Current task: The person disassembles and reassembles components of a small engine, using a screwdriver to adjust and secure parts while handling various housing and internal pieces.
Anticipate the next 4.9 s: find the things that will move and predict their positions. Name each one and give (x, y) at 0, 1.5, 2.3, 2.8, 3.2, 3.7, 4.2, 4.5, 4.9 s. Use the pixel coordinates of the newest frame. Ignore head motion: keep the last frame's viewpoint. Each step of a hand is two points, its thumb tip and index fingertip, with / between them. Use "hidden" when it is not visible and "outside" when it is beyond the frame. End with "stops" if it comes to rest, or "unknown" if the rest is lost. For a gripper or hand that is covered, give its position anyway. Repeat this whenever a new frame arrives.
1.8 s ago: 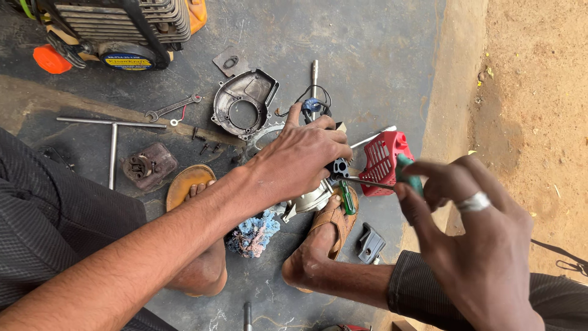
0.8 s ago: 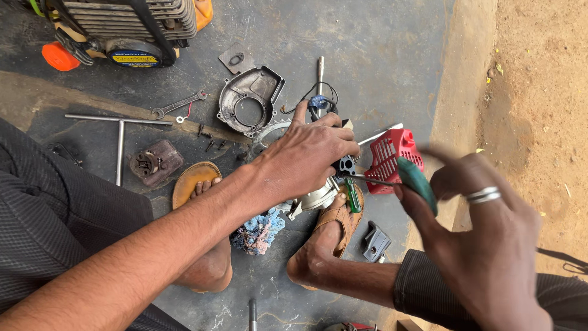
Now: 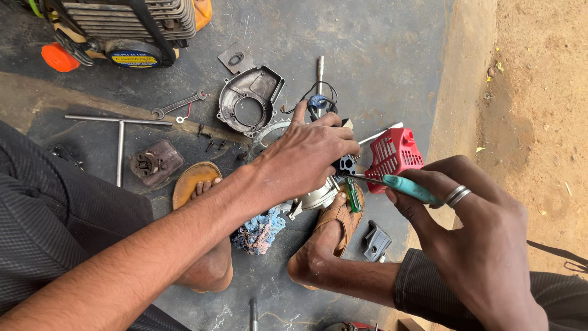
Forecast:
teal T-handle screwdriver: (404, 187) (425, 153) (362, 188) (371, 187) (378, 180) (398, 199) (391, 164) (411, 174) (399, 155)
left hand: (333, 172)/(355, 158) (331, 166)/(361, 150) (307, 205)/(337, 180) (333, 189)/(337, 179) (332, 187)/(337, 179) (317, 200)/(351, 152) (322, 187)/(352, 140) (322, 187)/(352, 143) (306, 170)/(349, 137)
right hand: (400, 200)/(404, 177) (406, 153)/(424, 125) (368, 226)/(349, 189) (366, 185)/(384, 161) (377, 199)/(366, 178) (402, 211)/(403, 171) (386, 166)/(403, 196) (435, 200)/(393, 147) (396, 165)/(402, 168)

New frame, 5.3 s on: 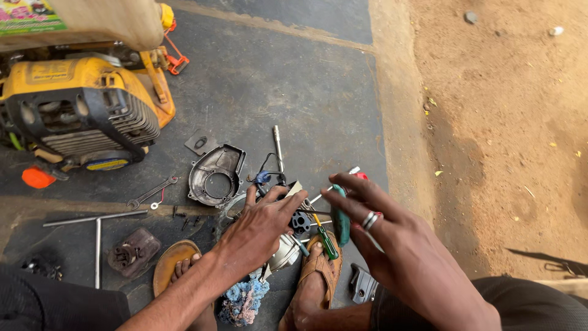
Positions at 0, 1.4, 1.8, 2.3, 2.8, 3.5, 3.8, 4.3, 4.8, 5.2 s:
teal T-handle screwdriver: (339, 215) (338, 217) (335, 216) (340, 192) (342, 197) (339, 198) (339, 205) (339, 210) (345, 219) (337, 192)
left hand: (276, 226)/(302, 190) (291, 229)/(312, 197) (291, 226)/(316, 192) (288, 216)/(315, 188) (291, 224)/(315, 192) stops
right hand: (347, 215)/(333, 192) (338, 235)/(341, 202) (342, 222)/(329, 183) (340, 209)/(352, 230) (346, 205)/(349, 176) (353, 214)/(346, 198) (322, 201)/(335, 179) (353, 222)/(356, 183) (358, 223)/(332, 192) (352, 194)/(345, 186)

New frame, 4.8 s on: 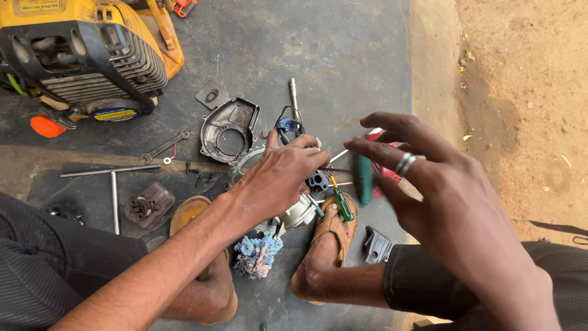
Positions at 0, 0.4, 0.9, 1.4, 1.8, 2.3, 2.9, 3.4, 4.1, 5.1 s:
teal T-handle screwdriver: (362, 175) (353, 146) (361, 142) (357, 153) (358, 139) (361, 147) (361, 145) (376, 146) (367, 162) (368, 138)
right hand: (377, 179)/(349, 144) (371, 148)/(363, 141) (367, 143)/(356, 114) (373, 152)/(373, 165) (363, 154)/(368, 153) (362, 158)/(374, 144) (372, 164)/(353, 133) (359, 133)/(371, 131) (365, 182)/(380, 139) (359, 135)/(379, 170)

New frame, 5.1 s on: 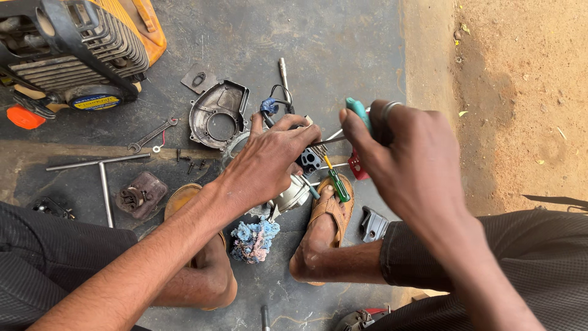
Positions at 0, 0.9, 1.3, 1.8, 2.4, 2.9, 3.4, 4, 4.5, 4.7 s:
teal T-handle screwdriver: (357, 117) (355, 140) (362, 164) (354, 155) (351, 166) (336, 154) (342, 155) (334, 145) (331, 138) (338, 140)
right hand: (348, 114)/(370, 151) (368, 168)/(340, 130) (375, 170)/(371, 153) (336, 156)/(370, 130) (317, 147)/(354, 152) (319, 112)/(356, 151) (315, 131)/(351, 146) (320, 99)/(345, 145) (327, 94)/(344, 131) (325, 110)/(343, 136)

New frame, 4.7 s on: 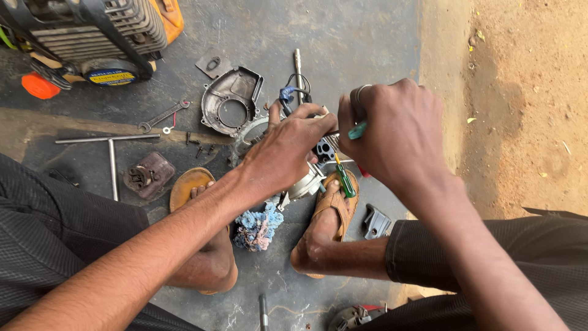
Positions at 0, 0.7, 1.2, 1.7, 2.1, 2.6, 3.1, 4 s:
teal T-handle screwdriver: (356, 131) (401, 155) (404, 156) (396, 155) (404, 151) (374, 159) (368, 132) (387, 153)
left hand: (310, 152)/(336, 125) (311, 154)/(333, 136) stops
right hand: (346, 100)/(362, 128) (371, 164)/(383, 151) (375, 165)/(384, 149) (369, 164)/(376, 149) (375, 157)/(382, 144) (351, 159)/(349, 122) (366, 146)/(342, 121) (363, 160)/(368, 149)

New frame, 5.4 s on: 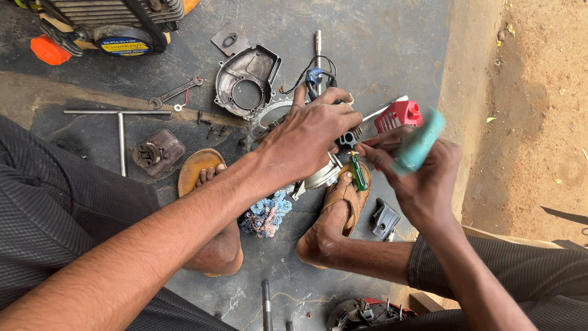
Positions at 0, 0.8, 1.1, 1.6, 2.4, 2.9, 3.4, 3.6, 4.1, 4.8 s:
teal T-handle screwdriver: (415, 144) (406, 146) (407, 149) (418, 137) (404, 144) (402, 138) (416, 136) (413, 143) (411, 137) (403, 165)
left hand: (333, 143)/(356, 124) (336, 143)/(358, 124) (334, 144)/(355, 126) (332, 140)/(354, 129) (334, 142)/(357, 125) (325, 135)/(354, 126) (320, 137)/(350, 123) (325, 138)/(355, 121) (322, 133)/(355, 119) (330, 138)/(355, 122)
right hand: (364, 148)/(370, 143) (364, 153)/(363, 145) (347, 158)/(361, 147) (355, 186)/(367, 131) (437, 140)/(404, 133) (377, 142)/(374, 158) (414, 172)/(425, 98) (388, 174)/(407, 113) (382, 121)/(372, 105) (393, 193)/(388, 144)

